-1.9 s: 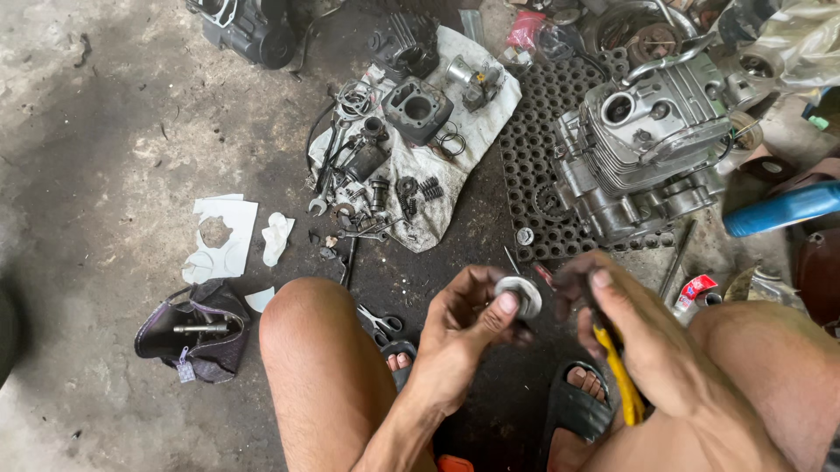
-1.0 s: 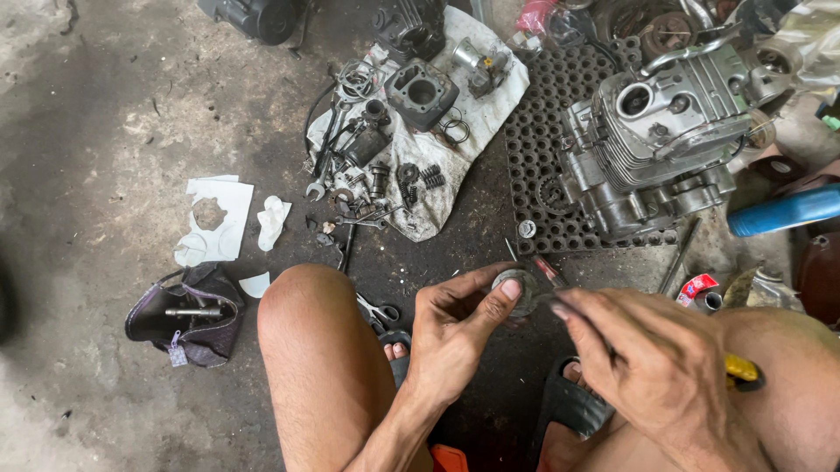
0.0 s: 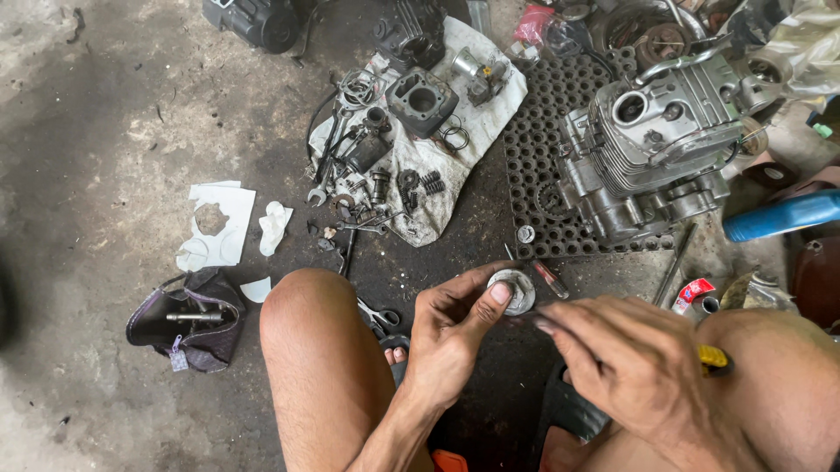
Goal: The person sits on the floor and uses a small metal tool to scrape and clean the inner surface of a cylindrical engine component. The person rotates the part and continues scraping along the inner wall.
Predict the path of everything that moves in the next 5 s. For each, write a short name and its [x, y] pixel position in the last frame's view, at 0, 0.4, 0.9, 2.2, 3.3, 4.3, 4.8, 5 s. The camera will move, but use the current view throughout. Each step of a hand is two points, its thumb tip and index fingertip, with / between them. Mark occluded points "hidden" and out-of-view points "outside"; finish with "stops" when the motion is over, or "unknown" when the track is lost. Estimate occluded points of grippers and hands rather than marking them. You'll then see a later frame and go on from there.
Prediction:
round metal threaded cap: [512, 291] [518, 297] [527, 303] [525, 306] [520, 305] [515, 306] [522, 311] [513, 308]
yellow utility knife: [633, 338] [635, 336] [660, 331] [665, 332] [671, 333] [660, 331] [652, 326] [648, 326]
left hand: [508, 289]/[520, 265] [523, 314]/[529, 274] [538, 317]/[542, 277] [536, 318]/[541, 278] [530, 314]/[536, 280] [523, 317]/[530, 278] [508, 306]/[535, 285] [529, 331]/[534, 283]
right hand: [543, 325]/[544, 312] [571, 318]/[565, 295] [578, 302]/[573, 294] [578, 315]/[569, 303] [567, 312]/[563, 310] [559, 326]/[554, 313] [570, 318]/[566, 311] [558, 323]/[555, 311]

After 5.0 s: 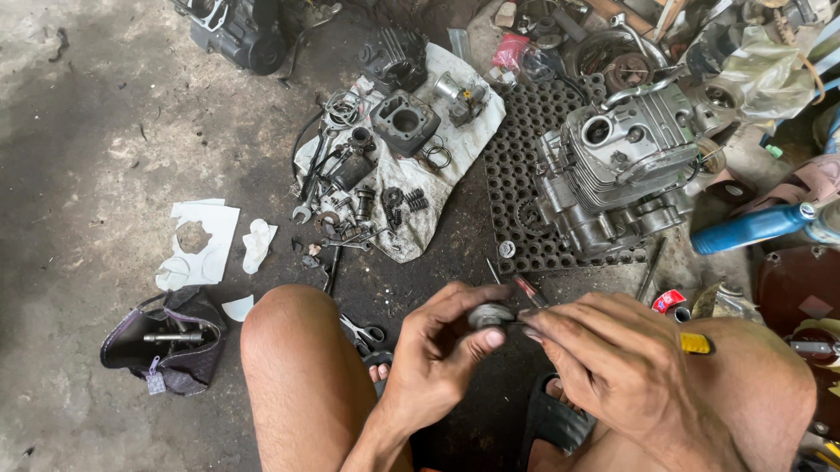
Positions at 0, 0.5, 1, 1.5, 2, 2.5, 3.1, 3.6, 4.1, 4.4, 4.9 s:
round metal threaded cap: [491, 316] [475, 310] [501, 316] [511, 312] [506, 316] [507, 315] [502, 311] stops
yellow utility knife: [614, 330] [617, 343] [607, 357] [585, 367] [581, 355] [584, 355] [572, 364] [568, 361] [580, 358] stops
left hand: [506, 337]/[510, 292] [485, 324]/[491, 284] [515, 337]/[493, 313] [512, 334]/[490, 321] [516, 329]/[490, 330] [517, 327]/[493, 330] [510, 321]/[485, 327] [509, 320]/[494, 315] [516, 325]/[500, 295] [514, 326]/[501, 292] [513, 327]/[493, 284]
right hand: [533, 329]/[531, 318] [509, 338]/[561, 335] [588, 311]/[559, 295] [547, 317]/[531, 278] [538, 323]/[520, 291] [535, 333]/[524, 289] [529, 334]/[519, 293] stops

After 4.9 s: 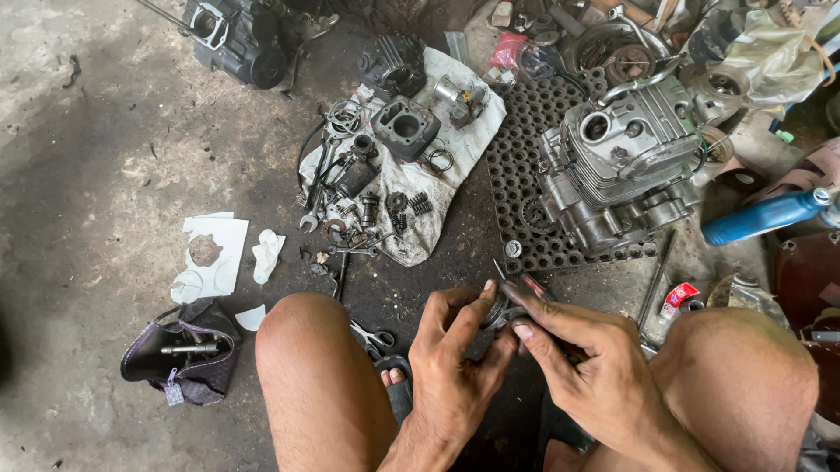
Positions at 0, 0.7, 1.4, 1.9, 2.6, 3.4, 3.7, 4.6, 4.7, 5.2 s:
round metal threaded cap: [496, 312] [488, 316] [454, 300] [498, 309] [502, 313] stops
yellow utility knife: [571, 354] [561, 357] [607, 364] [591, 374] [569, 361] [570, 357] [567, 360] [576, 353] stops
left hand: [510, 326]/[488, 284] [495, 332]/[479, 283] [465, 314]/[452, 296] [510, 329]/[494, 283] [468, 332]/[499, 285] [509, 333]/[493, 286] [506, 332]/[492, 287] [511, 330]/[495, 285] [514, 328]/[502, 286] [515, 328]/[495, 287]
right hand: [523, 329]/[513, 291] [505, 333]/[494, 293] [562, 315]/[589, 359] [557, 312]/[536, 300] [533, 328]/[518, 299] [528, 329]/[520, 295] [524, 329]/[513, 295] [538, 325]/[526, 289] [542, 317]/[522, 291] [531, 328]/[522, 292]

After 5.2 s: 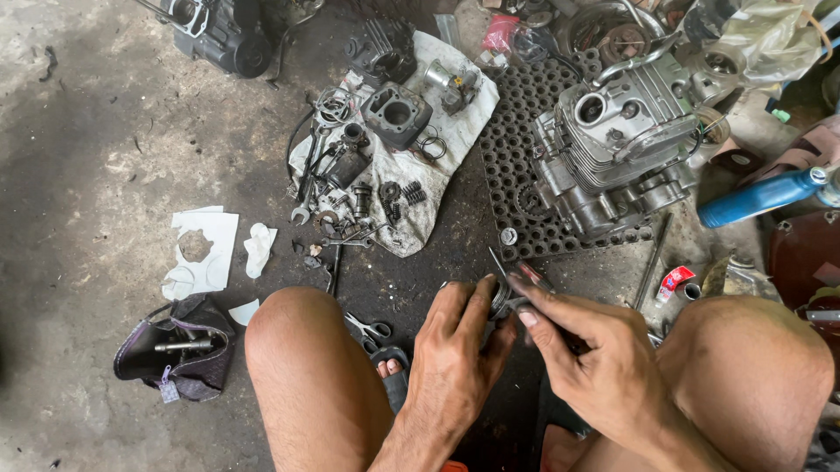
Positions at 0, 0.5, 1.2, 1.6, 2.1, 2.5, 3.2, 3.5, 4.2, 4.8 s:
right hand: [527, 318]/[518, 281] [521, 328]/[515, 289] [529, 301]/[511, 275] [531, 300]/[518, 271] [520, 311]/[509, 276] [530, 302]/[519, 272] [521, 315]/[516, 276] [528, 303]/[517, 271] [521, 314]/[512, 277] [519, 316]/[514, 274]

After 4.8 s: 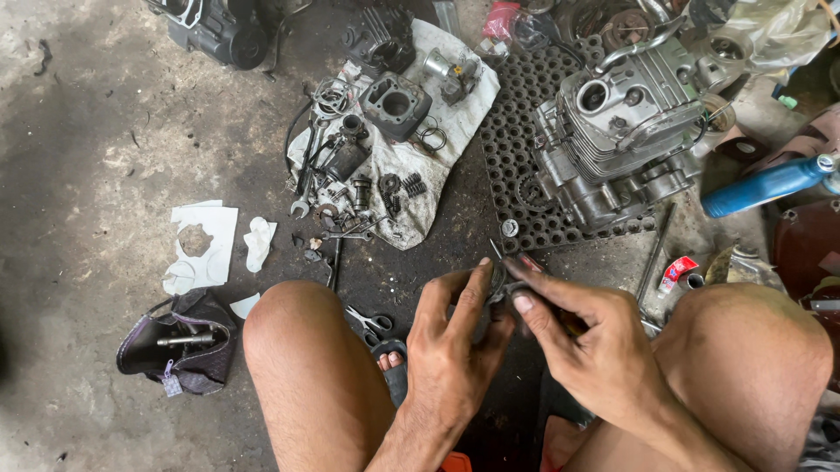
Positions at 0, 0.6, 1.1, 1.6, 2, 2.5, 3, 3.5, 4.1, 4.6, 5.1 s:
round metal threaded cap: [495, 282] [497, 287] [500, 289] [499, 291] [494, 290] [494, 290] [493, 291] [429, 280] [447, 293] [449, 292] [466, 301]
yellow utility knife: [571, 326] [565, 335] [573, 329] [575, 324] [566, 332] [565, 335] [564, 335] [601, 318] [598, 336] [579, 331] [582, 323]
left hand: [500, 309]/[481, 265] [507, 307]/[486, 265] [507, 307]/[488, 262] [508, 312]/[487, 266] [501, 310]/[482, 264] [498, 313]/[480, 269] [504, 313]/[478, 267] [443, 290]/[415, 263] [465, 302]/[443, 270] [467, 304]/[446, 269] [480, 309]/[480, 286]
right hand: [519, 309]/[514, 266] [514, 309]/[508, 272] [523, 307]/[514, 272] [526, 303]/[516, 274] [517, 313]/[508, 275] [514, 312]/[506, 273] [512, 312]/[508, 269] [555, 303]/[546, 278] [554, 293]/[563, 323] [539, 330]/[556, 340] [547, 320]/[566, 331]

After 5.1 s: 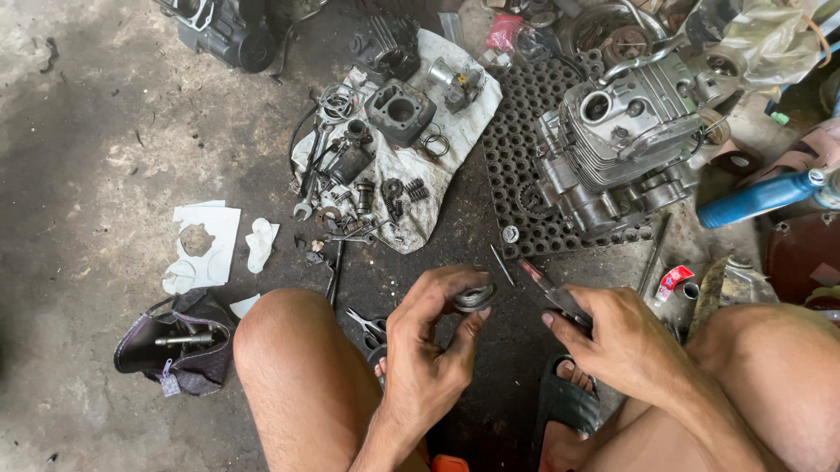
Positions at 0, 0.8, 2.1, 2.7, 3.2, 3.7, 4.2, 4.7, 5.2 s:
round metal threaded cap: [472, 298] [494, 294] [482, 286] [472, 291] [474, 298] [471, 304] stops
yellow utility knife: [583, 324] [595, 356] [546, 328] [535, 333] [536, 327] [533, 328] [534, 328] [531, 327] [526, 330]
left hand: [486, 306]/[487, 283] [514, 324]/[488, 260] [491, 300]/[468, 285] [477, 297]/[463, 287] [480, 302]/[472, 294] [476, 310]/[474, 302] [471, 312]/[471, 301] [470, 311]/[472, 292] [463, 315]/[470, 295]
right hand: [548, 320]/[567, 332] [562, 297]/[567, 319] [516, 305]/[516, 298] [505, 310]/[503, 299] [511, 312]/[497, 283] [510, 316]/[498, 286] [507, 321]/[494, 300] [506, 323]/[500, 301] [506, 320]/[500, 297]

